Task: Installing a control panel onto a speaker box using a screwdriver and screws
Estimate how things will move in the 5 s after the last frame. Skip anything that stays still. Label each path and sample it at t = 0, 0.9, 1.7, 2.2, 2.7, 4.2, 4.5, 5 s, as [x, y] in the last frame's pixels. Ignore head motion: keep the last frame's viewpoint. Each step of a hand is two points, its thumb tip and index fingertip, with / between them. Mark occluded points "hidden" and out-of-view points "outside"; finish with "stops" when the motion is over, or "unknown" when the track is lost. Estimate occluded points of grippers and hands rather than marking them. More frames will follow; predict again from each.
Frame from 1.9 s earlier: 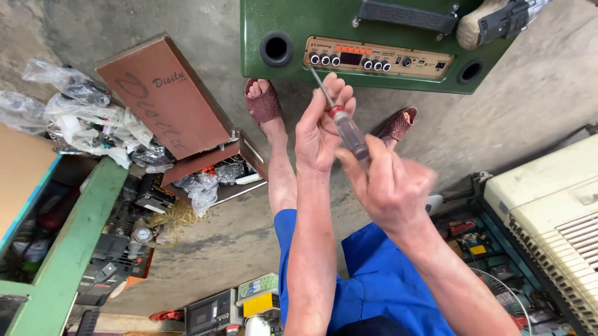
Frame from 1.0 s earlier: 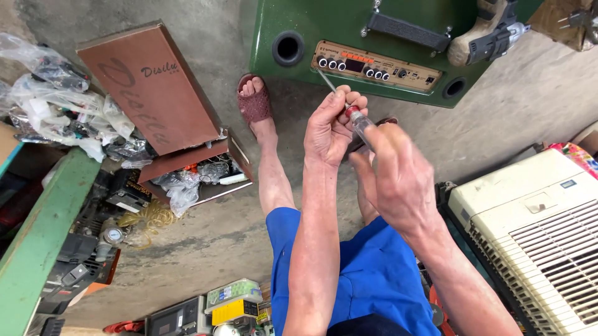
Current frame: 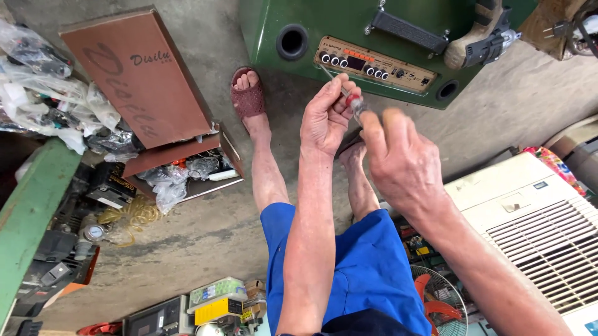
screwdriver with clear and red handle: [354, 102] [359, 98] [356, 101] [352, 109] [347, 110] [342, 61] [397, 107] [412, 150]
left hand: [335, 82]/[342, 77] [334, 80]/[343, 75] [334, 86]/[341, 75] [331, 86]/[338, 74] [330, 87]/[335, 78] [302, 99]/[307, 93] [301, 94]/[312, 85] [308, 92]/[316, 79]
right hand: [363, 128]/[374, 104] [369, 112]/[389, 105] [359, 110]/[376, 130] [359, 114]/[377, 125] [362, 123]/[369, 120] [346, 81]/[348, 66] [394, 120]/[401, 105] [412, 164]/[424, 151]

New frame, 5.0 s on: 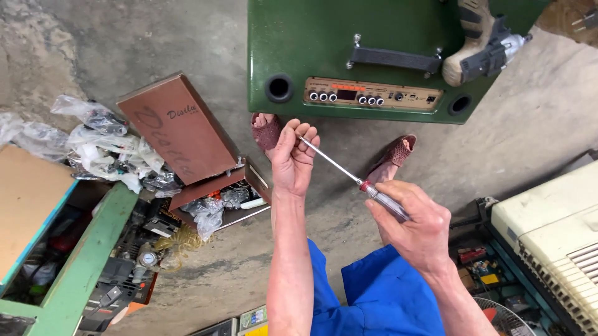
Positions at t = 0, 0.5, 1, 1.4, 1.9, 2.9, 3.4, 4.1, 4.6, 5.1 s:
screwdriver with clear and red handle: [364, 186] [329, 133] [330, 136] [308, 119] [305, 114] [322, 144] [288, 101] [367, 207] [351, 206] [381, 206]
left hand: [287, 132]/[293, 120] [299, 153]/[308, 144] [301, 166]/[305, 158] [298, 164]/[301, 155] [295, 161]/[300, 152] [277, 166]/[279, 152] [293, 176]/[293, 164] [330, 202]/[329, 185] [331, 203]/[324, 177] [342, 197]/[324, 172]
right hand: [367, 199]/[375, 186] [334, 152]/[342, 140] [332, 149]/[342, 140] [309, 134]/[315, 128] [304, 133]/[311, 128] [330, 166]/[340, 155] [289, 107]/[289, 91] [378, 213]/[374, 221] [352, 199]/[347, 195] [349, 201]/[349, 196]

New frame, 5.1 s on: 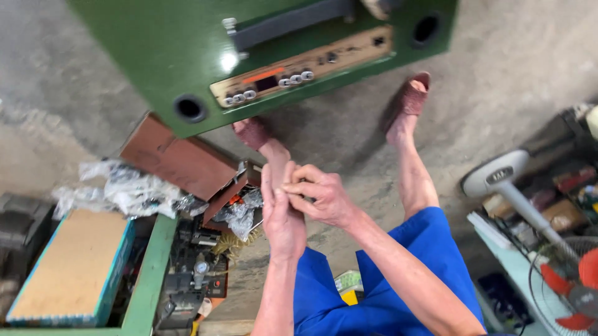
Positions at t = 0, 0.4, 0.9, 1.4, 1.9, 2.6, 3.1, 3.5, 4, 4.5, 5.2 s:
screwdriver with clear and red handle: [328, 189] [359, 181] [350, 165] [378, 165] [428, 152] [548, 152] outside outside [540, 172] [403, 191] [299, 125]
left hand: [280, 191]/[266, 166] [294, 190]/[289, 167] [179, 148]/[156, 128] [202, 143]/[182, 139] [234, 142]/[220, 144] [417, 171]/[424, 168] [467, 148]/[461, 145] [474, 131]/[476, 127] [399, 142]/[401, 136] [283, 144]/[293, 143] [239, 88]/[239, 70]
right hand: [290, 193]/[285, 189] [310, 194]/[311, 191] [349, 175]/[352, 174] [379, 163]/[383, 161] [419, 149]/[423, 148] [532, 162]/[534, 165] outside outside [571, 189]/[597, 174] [422, 209]/[449, 200] [300, 155]/[313, 141]

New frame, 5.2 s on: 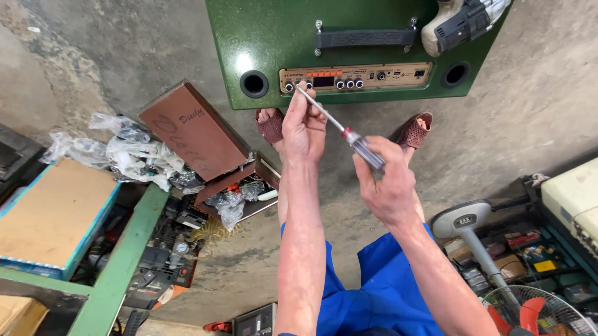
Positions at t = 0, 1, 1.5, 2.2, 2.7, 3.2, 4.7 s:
screwdriver with clear and red handle: [348, 134] [302, 111] [284, 99] [296, 108] [288, 103] [286, 102] [291, 121]
left hand: [299, 96]/[301, 83] [288, 86]/[296, 70] [275, 83]/[282, 80] [296, 87]/[300, 75] [283, 87]/[292, 72] [282, 87]/[292, 73] [267, 98]/[276, 81]
right hand: [354, 154]/[369, 145] [288, 128]/[302, 118] [288, 126]/[265, 108] [294, 139]/[288, 123] [292, 132]/[287, 114] [283, 131]/[279, 112] [319, 151]/[317, 130]

